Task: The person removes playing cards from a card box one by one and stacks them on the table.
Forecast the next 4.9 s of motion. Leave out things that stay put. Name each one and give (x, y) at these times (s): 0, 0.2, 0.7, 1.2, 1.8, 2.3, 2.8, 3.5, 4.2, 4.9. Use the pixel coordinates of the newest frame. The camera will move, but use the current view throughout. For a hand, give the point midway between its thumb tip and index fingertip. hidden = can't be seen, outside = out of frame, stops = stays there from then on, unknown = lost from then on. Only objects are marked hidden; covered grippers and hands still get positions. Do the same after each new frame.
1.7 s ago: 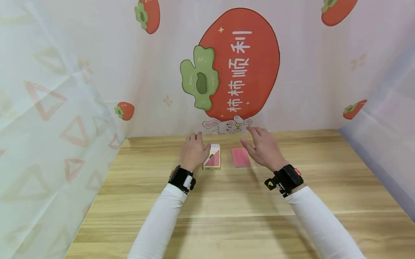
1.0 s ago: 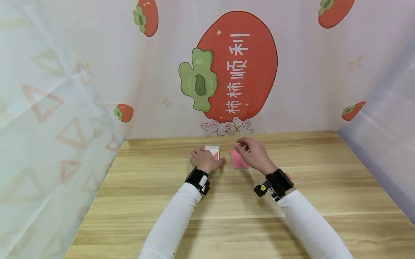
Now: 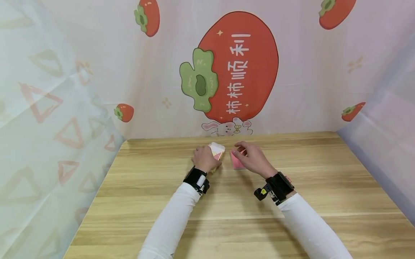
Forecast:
right hand: (230, 149) (229, 150) (223, 149) (220, 154) (222, 157) (224, 159) (224, 161) (230, 160) (232, 155) (223, 162)

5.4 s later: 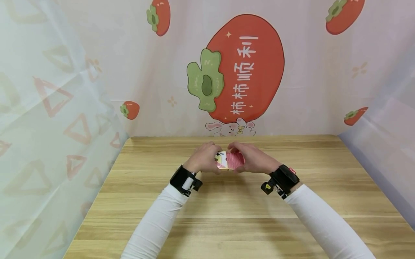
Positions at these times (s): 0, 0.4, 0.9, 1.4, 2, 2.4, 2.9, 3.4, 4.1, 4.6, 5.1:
pink-backed playing card: (235, 160) (235, 160) (236, 161) (241, 158) (242, 147) (242, 144) (242, 147) (240, 151) (238, 153) stops
left hand: (218, 165) (217, 165) (216, 165) (212, 165) (210, 164) stops
right hand: (228, 162) (230, 163) (232, 165) (239, 162) (240, 153) (239, 149) (239, 153) (238, 157) (237, 158) stops

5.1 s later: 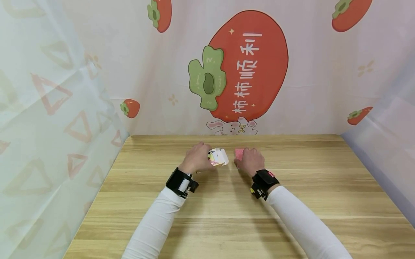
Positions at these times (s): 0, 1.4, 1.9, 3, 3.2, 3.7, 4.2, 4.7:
pink-backed playing card: (239, 154) (239, 155) (245, 164) stops
left hand: (212, 162) (212, 163) (213, 164) (220, 161) stops
right hand: (237, 160) (237, 161) (238, 152) (227, 158) (228, 159) (228, 160) (230, 160) (234, 158)

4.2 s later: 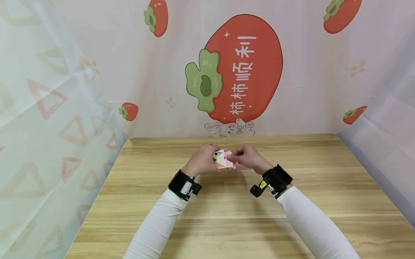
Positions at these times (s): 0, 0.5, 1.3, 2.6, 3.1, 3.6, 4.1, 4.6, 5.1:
right hand: (227, 160) (232, 158) (238, 157) (239, 158) (237, 156) (230, 161) (227, 166) (227, 166) (231, 167)

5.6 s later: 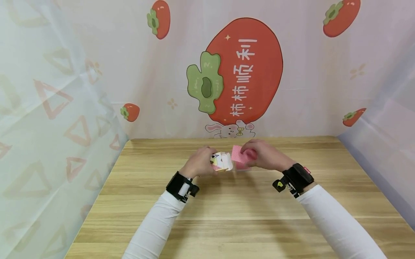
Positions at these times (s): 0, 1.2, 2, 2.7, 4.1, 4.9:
pink-backed playing card: (242, 156) (241, 152) (239, 155) (238, 155) (237, 156) (242, 165)
right hand: (240, 161) (238, 158) (237, 161) (235, 161) (235, 164) (228, 150)

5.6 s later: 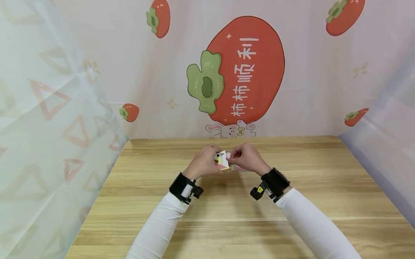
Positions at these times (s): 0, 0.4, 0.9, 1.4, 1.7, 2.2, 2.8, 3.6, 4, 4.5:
pink-backed playing card: hidden hidden (228, 156) (230, 159) (231, 159) (233, 159) (234, 159) (234, 160) stops
right hand: (226, 162) (227, 163) (227, 163) (229, 163) (232, 162) (237, 160) (240, 161) (239, 162) (239, 162) (241, 158)

